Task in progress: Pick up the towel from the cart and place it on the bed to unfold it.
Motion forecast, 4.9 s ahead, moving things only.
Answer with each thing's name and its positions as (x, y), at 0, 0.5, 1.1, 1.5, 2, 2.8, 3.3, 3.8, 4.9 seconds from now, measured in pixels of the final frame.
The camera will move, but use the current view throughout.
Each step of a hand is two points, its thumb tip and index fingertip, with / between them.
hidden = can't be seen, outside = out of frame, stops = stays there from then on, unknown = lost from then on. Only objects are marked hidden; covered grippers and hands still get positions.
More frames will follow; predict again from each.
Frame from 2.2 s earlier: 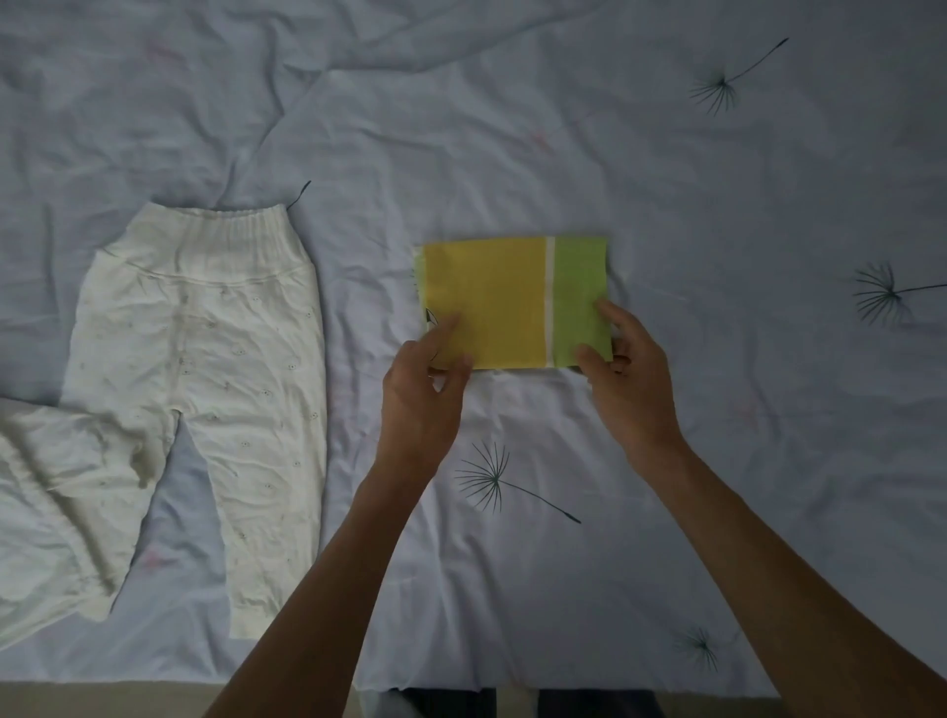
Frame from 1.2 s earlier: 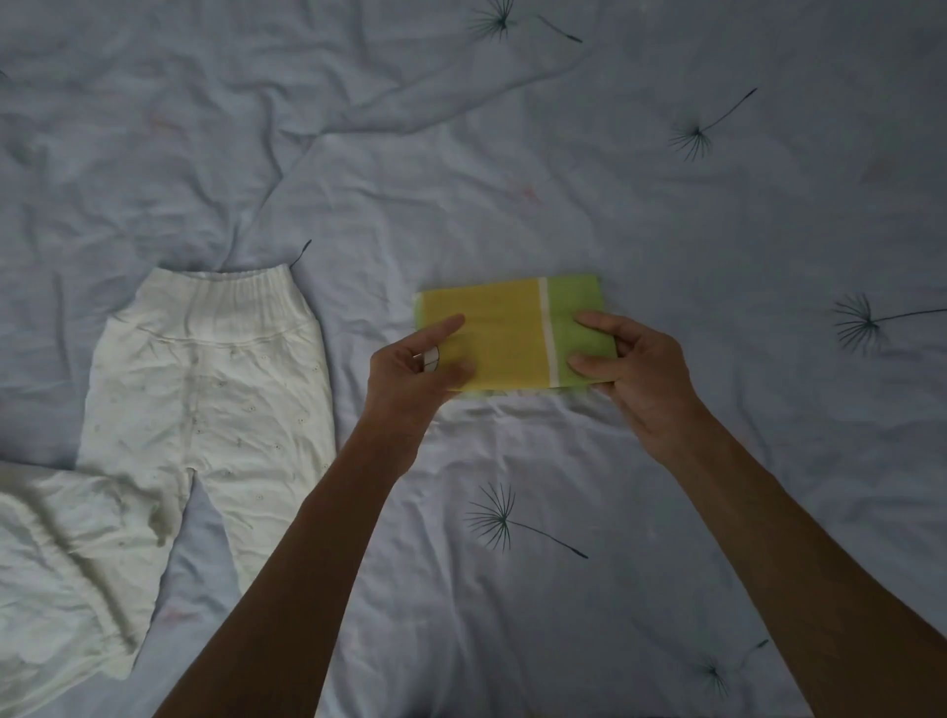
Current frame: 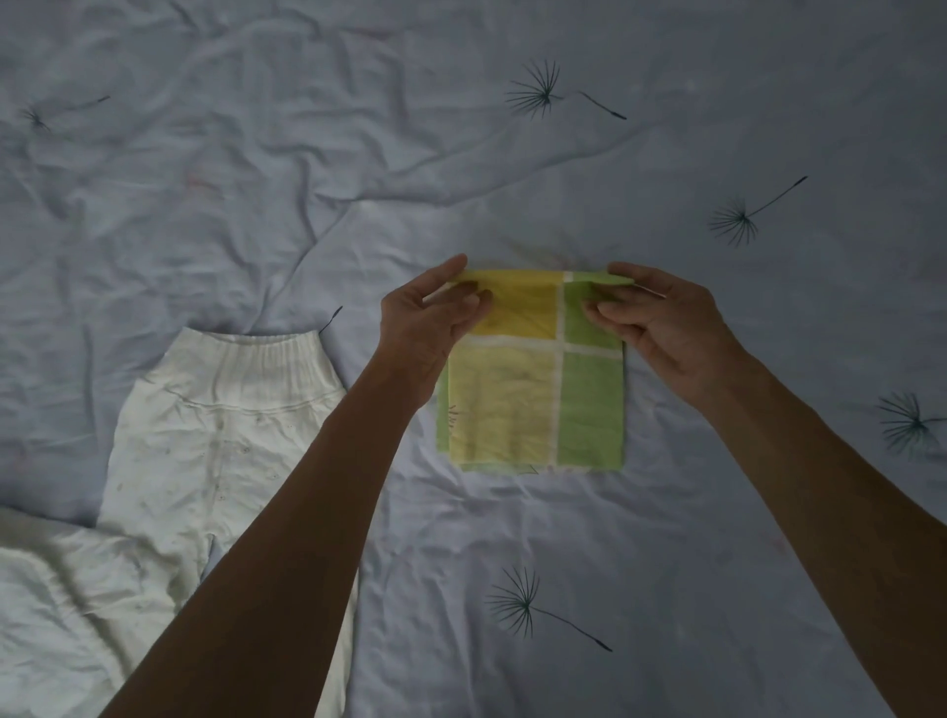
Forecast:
green and yellow cartoon towel: (534, 370) (533, 351) (531, 356) (532, 365) (532, 365) (533, 359) stops
left hand: (478, 310)/(467, 271) (484, 275)/(458, 235) (457, 309)/(452, 219) (464, 385)/(441, 303) (464, 463)/(449, 396) (476, 477)/(466, 425) (485, 476)/(475, 424) (494, 456)/(488, 410) (476, 457)/(460, 423)
right hand: (600, 317)/(604, 279) (594, 288)/(621, 235) (575, 284)/(596, 207) (589, 380)/(617, 294) (605, 460)/(631, 404) (617, 453)/(612, 428) (602, 446)/(600, 420) (587, 433)/(589, 405) (583, 432)/(583, 402)

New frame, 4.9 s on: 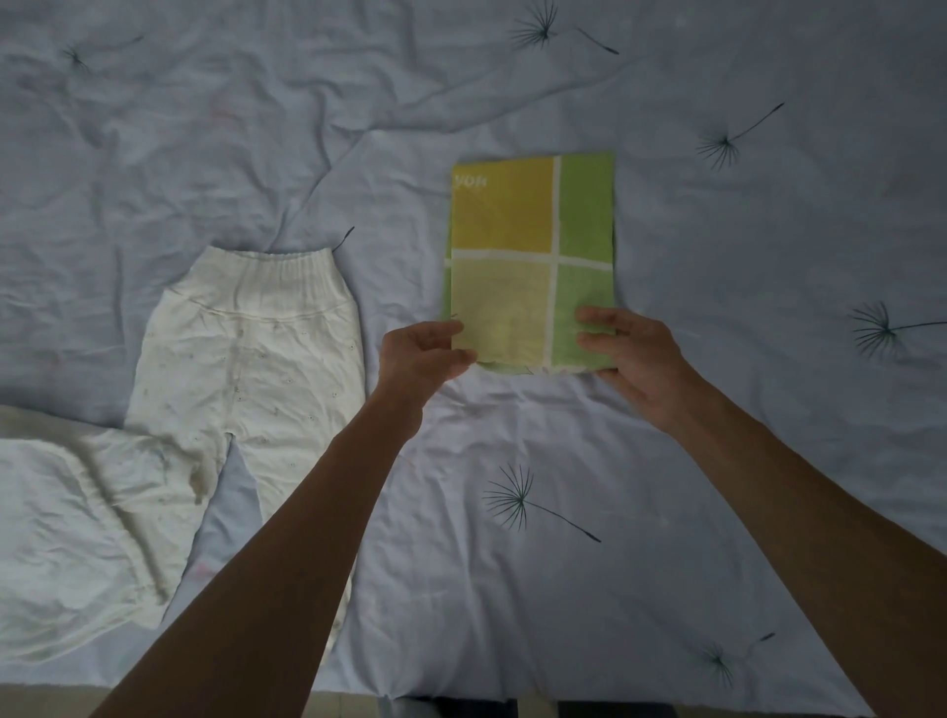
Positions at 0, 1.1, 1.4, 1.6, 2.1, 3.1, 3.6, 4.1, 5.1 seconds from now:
green and yellow cartoon towel: (531, 264) (530, 267) (531, 270) (530, 277) (534, 286) (529, 296) (532, 291) (533, 289) (541, 276)
left hand: (475, 362)/(461, 335) (490, 336)/(485, 316) (487, 313)/(483, 293) (490, 298)/(485, 279) (494, 299)/(488, 278) (497, 223)/(490, 203) (498, 115)/(490, 94) (495, 58)/(486, 38) (486, 15)/outside
right hand: (575, 340)/(576, 316) (573, 345)/(573, 299) (575, 320)/(576, 273) (577, 301)/(578, 255) (580, 279)/(581, 236) (583, 233)/(584, 191) (593, 124)/(593, 83) (593, 56)/(592, 23) outside

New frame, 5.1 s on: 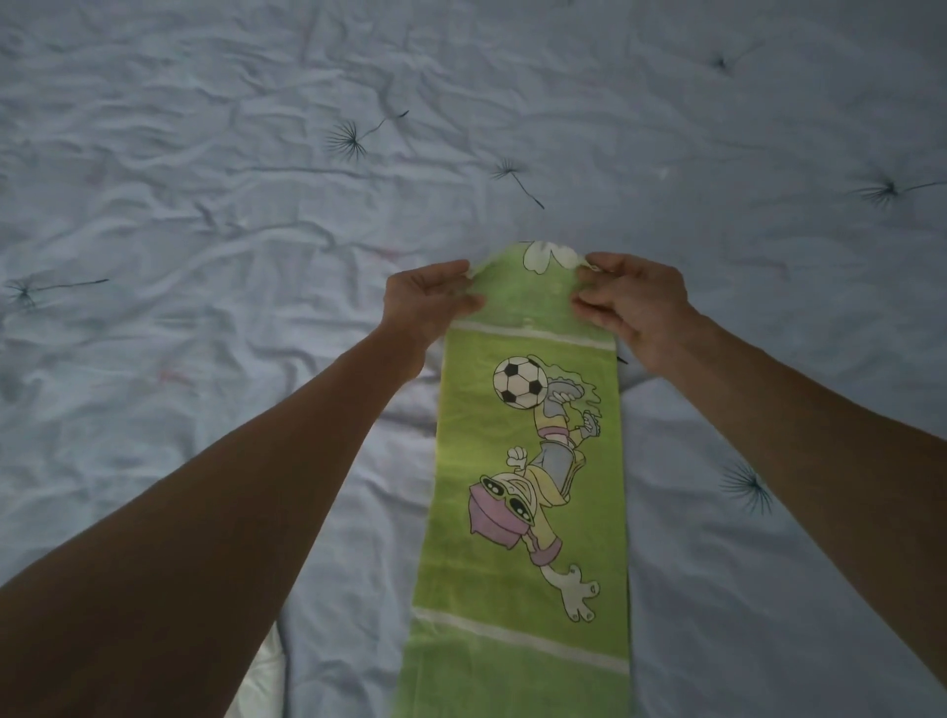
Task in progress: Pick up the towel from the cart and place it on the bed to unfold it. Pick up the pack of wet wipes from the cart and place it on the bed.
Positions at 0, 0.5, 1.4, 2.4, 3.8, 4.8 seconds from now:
green and yellow cartoon towel: (528, 483) (538, 501) (543, 458) (543, 458) (543, 458) hidden
left hand: (486, 306)/(467, 269) (501, 316)/(473, 257) (488, 353)/(441, 277) unknown
right hand: (581, 296)/(588, 266) (515, 309)/(551, 256) (513, 322)/(549, 273) unknown

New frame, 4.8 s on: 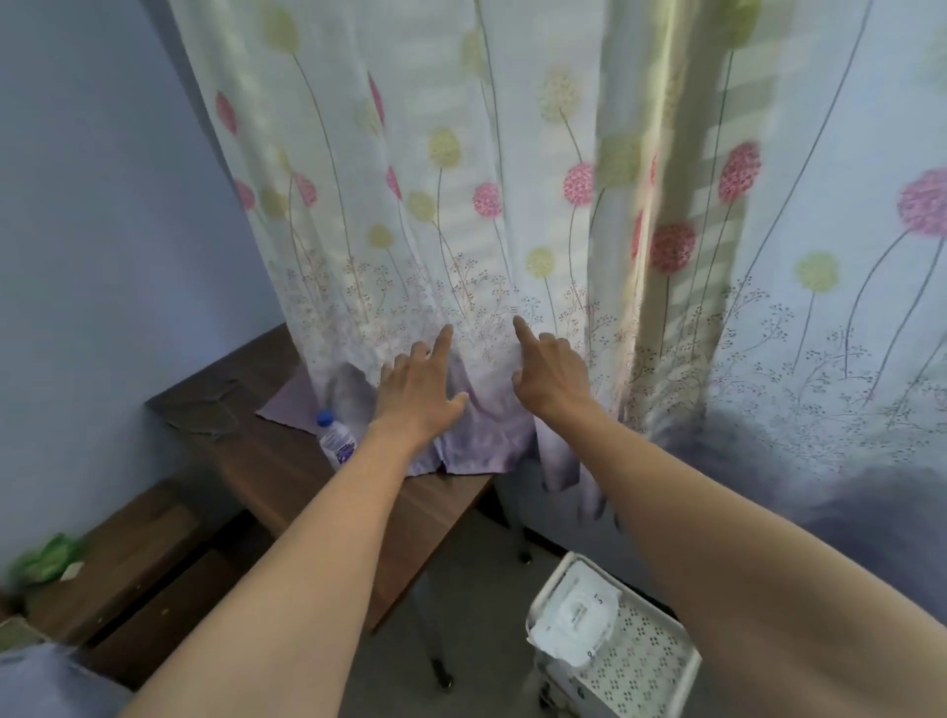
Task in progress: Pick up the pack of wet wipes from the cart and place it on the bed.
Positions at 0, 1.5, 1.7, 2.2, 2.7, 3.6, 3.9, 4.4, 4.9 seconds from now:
white pack of wet wipes: (574, 616) (574, 616) (574, 616) (575, 613) (575, 611) (582, 611) (587, 586) (552, 556) (423, 479)
left hand: (466, 391)/(444, 320) (557, 571)/(559, 529) (558, 586)/(560, 544) (563, 598)/(566, 553) (562, 597)/(565, 556) (566, 596)/(568, 556) (580, 577)/(587, 549) (556, 543)/(562, 530) (432, 462)/(424, 456)
right hand: (529, 367)/(522, 315) (628, 629)/(647, 572) (611, 642)/(630, 592) (565, 622)/(610, 595) (559, 619)/(602, 590) (569, 630)/(600, 590) (572, 603)/(609, 560) (539, 581)/(578, 518) (415, 504)/(435, 426)

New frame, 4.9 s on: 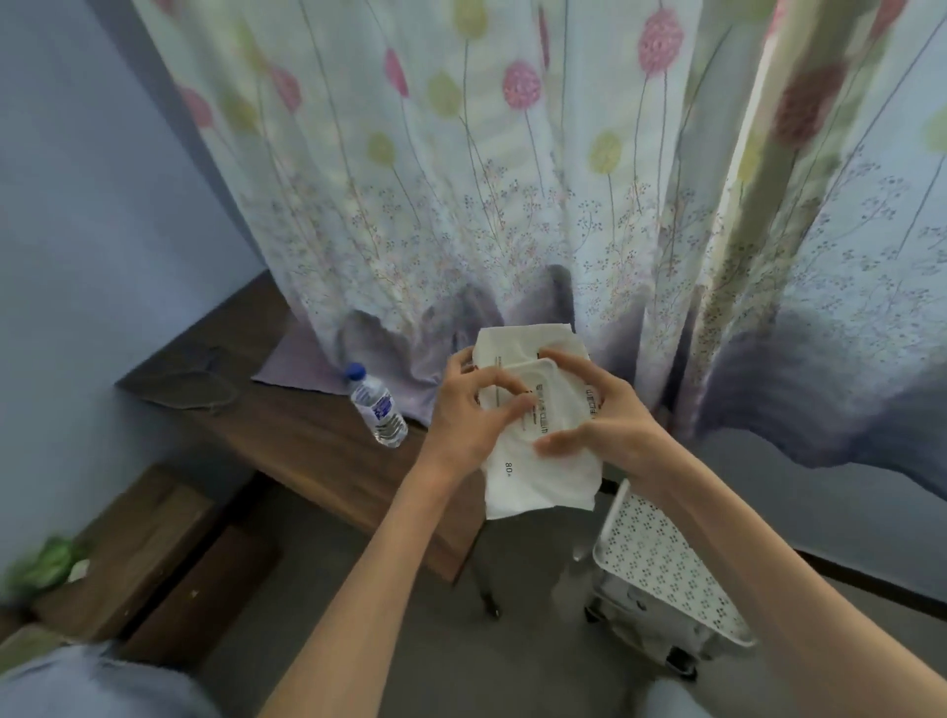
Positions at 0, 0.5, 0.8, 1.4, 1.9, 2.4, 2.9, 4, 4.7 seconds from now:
white pack of wet wipes: (537, 420) (431, 451) (388, 591) outside hidden hidden hidden hidden hidden
left hand: (538, 400)/(526, 395) (436, 450)/(424, 447) (406, 587)/(390, 585) outside outside unknown
right hand: (536, 449)/(540, 358) (451, 475)/(396, 379) (390, 583)/(309, 499) outside unknown

